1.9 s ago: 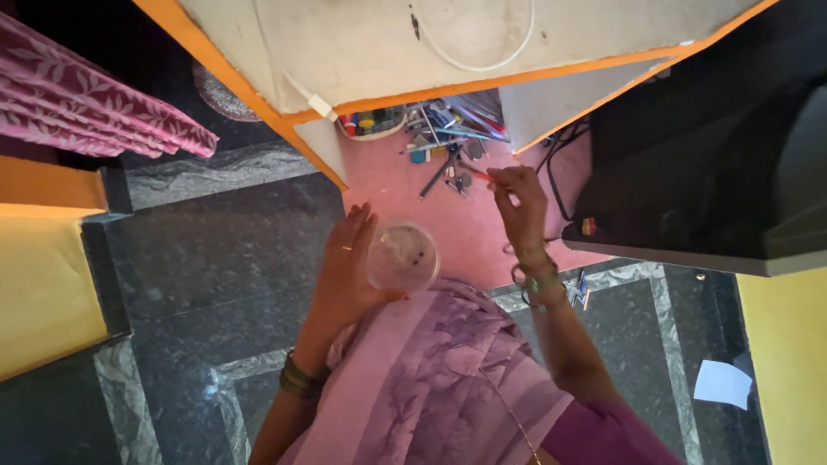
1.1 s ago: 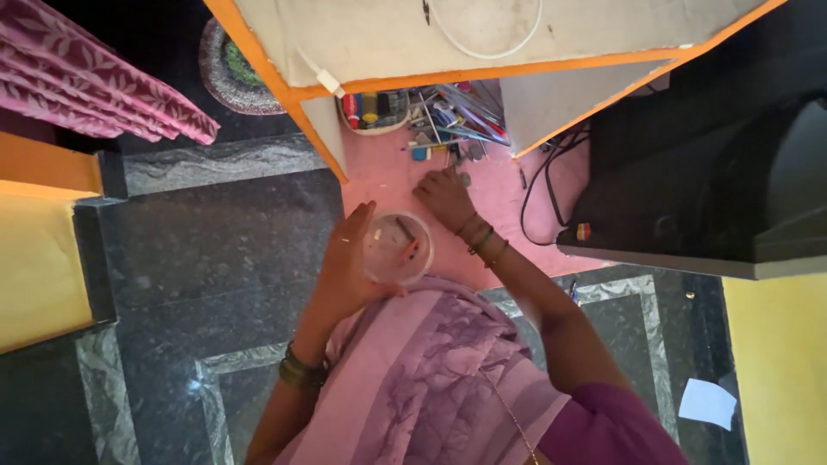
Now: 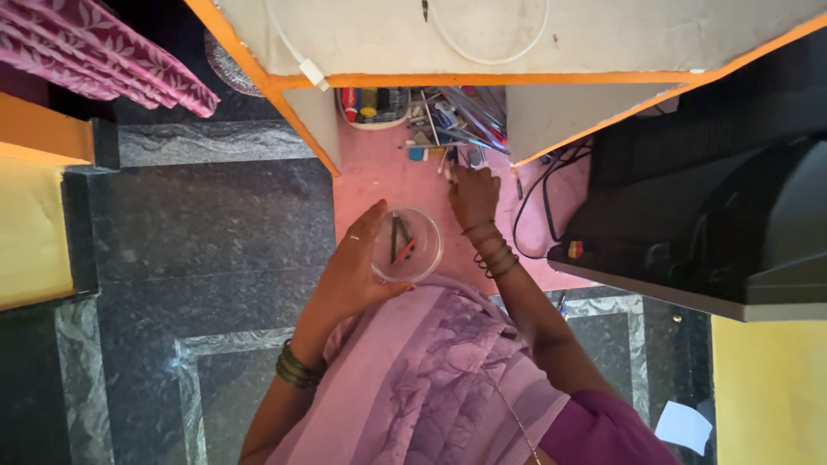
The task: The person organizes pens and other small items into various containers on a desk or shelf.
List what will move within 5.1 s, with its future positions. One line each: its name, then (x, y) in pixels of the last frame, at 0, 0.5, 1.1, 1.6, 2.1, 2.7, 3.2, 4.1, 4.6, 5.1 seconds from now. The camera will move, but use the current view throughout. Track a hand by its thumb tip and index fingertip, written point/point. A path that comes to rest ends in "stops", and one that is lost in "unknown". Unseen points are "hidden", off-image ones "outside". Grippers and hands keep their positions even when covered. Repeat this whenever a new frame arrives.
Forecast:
clear plastic container: (406, 245) (410, 242) (408, 241) (420, 238) (426, 233) (429, 237) (429, 244) (421, 234) (416, 240) (424, 241)
short orange pencil: (406, 251) (401, 253) (401, 246) (412, 246) (416, 245) (421, 245) stops
small silver metal piece: (438, 211) (421, 236) (396, 240) (408, 238) hidden hidden hidden hidden hidden hidden
small round grey piece: (466, 180) (466, 180) (473, 190) (478, 197) hidden hidden hidden hidden hidden hidden
small dark pencil stub: (519, 187) (519, 187) (519, 187) (519, 187) (519, 187) (519, 187) (519, 187) (519, 187) (507, 192) (496, 196)
left hand: (412, 288)/(379, 204) (417, 285)/(385, 199) (413, 287)/(383, 203) (423, 283)/(396, 198) (429, 284)/(404, 200) (435, 284)/(406, 198) (435, 288)/(410, 203) (431, 279)/(399, 200) (423, 279)/(389, 198) (429, 284)/(401, 200)
right hand: (451, 180)/(455, 174) (444, 236)/(445, 223) (441, 185)/(449, 187) (470, 213)/(480, 192) (425, 256)/(405, 241) (431, 158)/(421, 148) (444, 172)/(432, 162) (425, 261)/(425, 254) (498, 159)/(499, 146) (487, 185)/(489, 174)

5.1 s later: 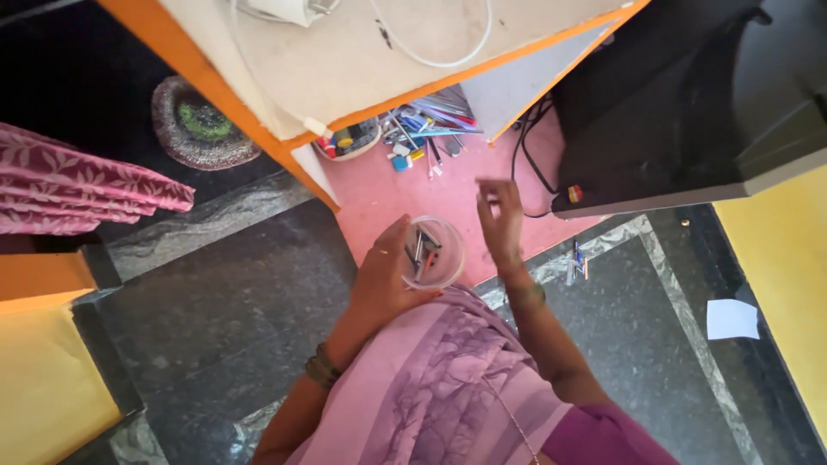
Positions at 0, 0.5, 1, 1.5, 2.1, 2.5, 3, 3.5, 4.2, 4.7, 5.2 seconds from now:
clear plastic container: (430, 253) (443, 245) (448, 250) (450, 245) (441, 238) (444, 233) (445, 233) (448, 241) (447, 240) stops
short orange pencil: (429, 261) (442, 259) (455, 256) (451, 254) (443, 246) (441, 238) hidden hidden hidden hidden hidden
small dark pencil stub: (490, 201) (444, 250) hidden hidden hidden hidden hidden hidden hidden hidden hidden
thin pink stick with white tip: (428, 161) (428, 161) (428, 161) (448, 156) (472, 150) hidden hidden hidden hidden hidden hidden
left hand: (440, 293)/(403, 218) (457, 281)/(422, 221) (457, 289)/(425, 224) (458, 287)/(427, 219) (449, 279)/(414, 205) (454, 276)/(423, 207) (452, 278)/(426, 212) (456, 287)/(429, 212) (454, 283)/(430, 211) (456, 281)/(430, 208) (456, 275)/(428, 210)
right hand: (479, 194)/(479, 183) (460, 249)/(455, 247) (480, 175)/(476, 173) (444, 185)/(450, 173) (467, 190)/(465, 186) (493, 256)/(474, 239) (456, 262)/(439, 254) (447, 186)/(444, 182) (402, 174)/(398, 170) (426, 179)/(419, 174) (447, 251)/(428, 239)

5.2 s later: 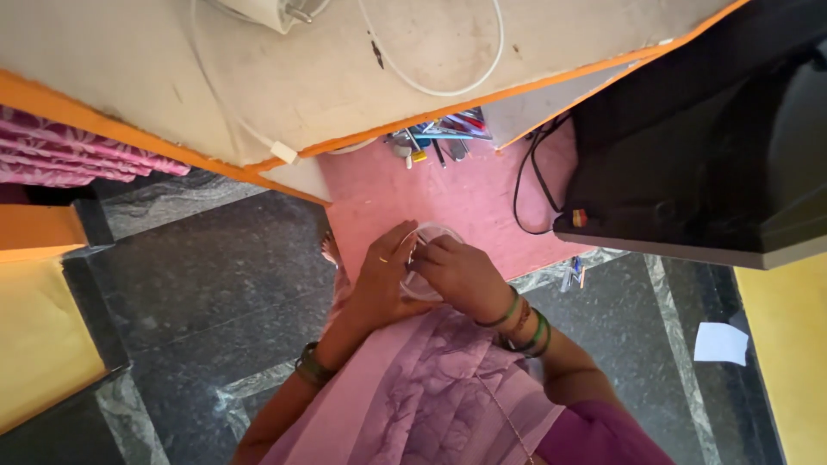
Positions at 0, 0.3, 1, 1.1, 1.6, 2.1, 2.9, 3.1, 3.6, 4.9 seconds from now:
light blue pen: (443, 136) (443, 136) (443, 136) (443, 136) (443, 136) (443, 136) (451, 186) (453, 201) (459, 239) hidden
right hand: (429, 279)/(410, 265) (425, 278)/(412, 268) (457, 140)/(450, 128) (455, 139)/(448, 124) (478, 167)/(480, 159) (458, 273)/(471, 252) (442, 161)/(434, 147) (443, 159)/(438, 147) (489, 237)/(505, 221) (467, 162)/(468, 147)

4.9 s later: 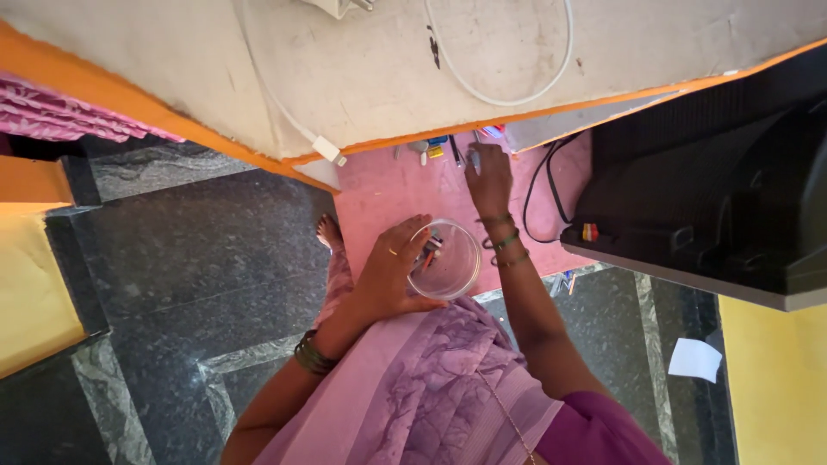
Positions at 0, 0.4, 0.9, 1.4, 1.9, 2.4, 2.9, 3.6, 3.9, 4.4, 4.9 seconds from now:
small grey oval eraser: (474, 159) (456, 248) hidden hidden hidden hidden hidden hidden hidden hidden hidden
grey translucent pen: hidden hidden hidden hidden hidden (478, 238) (431, 246) (427, 245) (435, 243) hidden hidden
clear pen: hidden hidden hidden hidden hidden hidden hidden hidden (521, 190) (454, 261) hidden
right hand: (471, 161)/(474, 146) (462, 257)/(455, 240) (502, 155)/(491, 166) (473, 115)/(474, 101) (497, 113)/(496, 99) (472, 250)/(482, 225) (490, 160)/(489, 151) (468, 123)/(470, 110) (504, 192)/(504, 184) (478, 247)/(477, 238) (486, 125)/(490, 115)

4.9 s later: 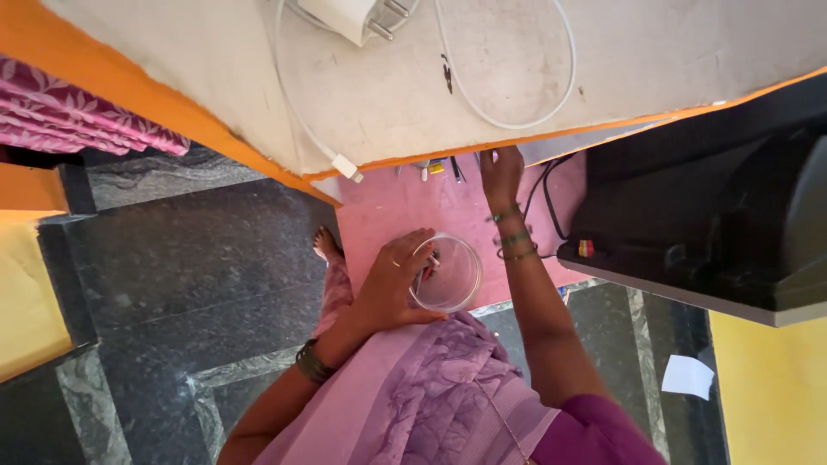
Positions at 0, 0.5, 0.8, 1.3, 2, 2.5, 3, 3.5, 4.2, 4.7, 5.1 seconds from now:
whitish pen: hidden hidden (488, 160) (462, 258) (430, 274) (426, 274) (434, 271) hidden hidden hidden hidden
red and blue capped pens: hidden hidden hidden hidden hidden hidden (519, 302) (483, 285) (443, 253) stops
right hand: (485, 142)/(489, 133) (474, 146)/(478, 132) (498, 151)/(510, 133) (472, 271)/(487, 253) (478, 158)/(481, 149) (466, 161)/(469, 148) (498, 293)/(512, 282) (462, 276)/(476, 260) (505, 223)/(496, 224) (482, 154)/(491, 143) (517, 177)/(524, 162)

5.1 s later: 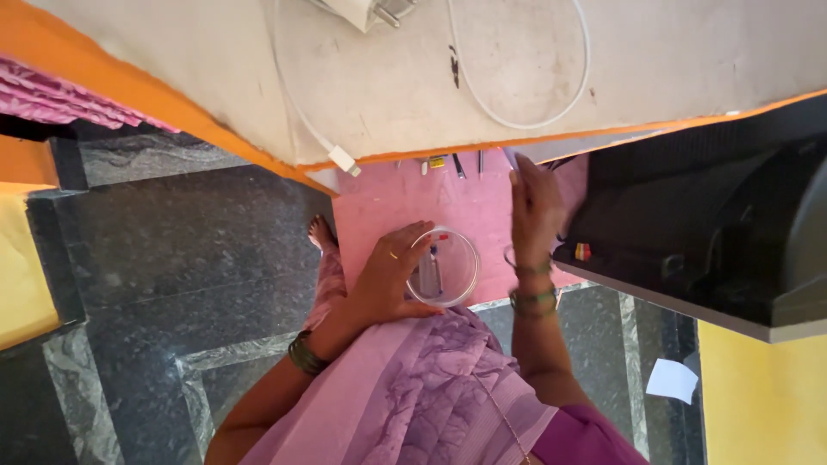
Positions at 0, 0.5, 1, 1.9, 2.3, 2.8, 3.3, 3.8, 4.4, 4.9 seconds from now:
red and blue capped pens: (437, 260) (438, 251) (439, 251) (431, 257) (430, 261) (430, 250) (430, 254) (429, 257) (427, 253) (430, 242)
lavender pen: (512, 160) (500, 262) (449, 256) (421, 264) (419, 268) hidden hidden hidden hidden hidden
dark patterned pencil: hidden hidden hidden hidden hidden (476, 251) (430, 267) (427, 272) (425, 270) (429, 255)
left hand: (442, 314)/(431, 235) (446, 305)/(424, 229) (445, 305)/(428, 230) (438, 311)/(423, 235) (435, 313)/(421, 235) (441, 302)/(423, 226) (440, 306)/(422, 232) (435, 310)/(423, 236) (435, 308)/(423, 231) (438, 297)/(425, 222)
right hand: (513, 174)/(520, 158) (509, 275)/(536, 248) (458, 289)/(469, 268) (423, 142)/(424, 127) (448, 141)/(442, 125) (505, 290)/(520, 268) (516, 300)/(510, 272) (466, 135)/(474, 124) (464, 137)/(468, 128) (523, 305)/(568, 294)

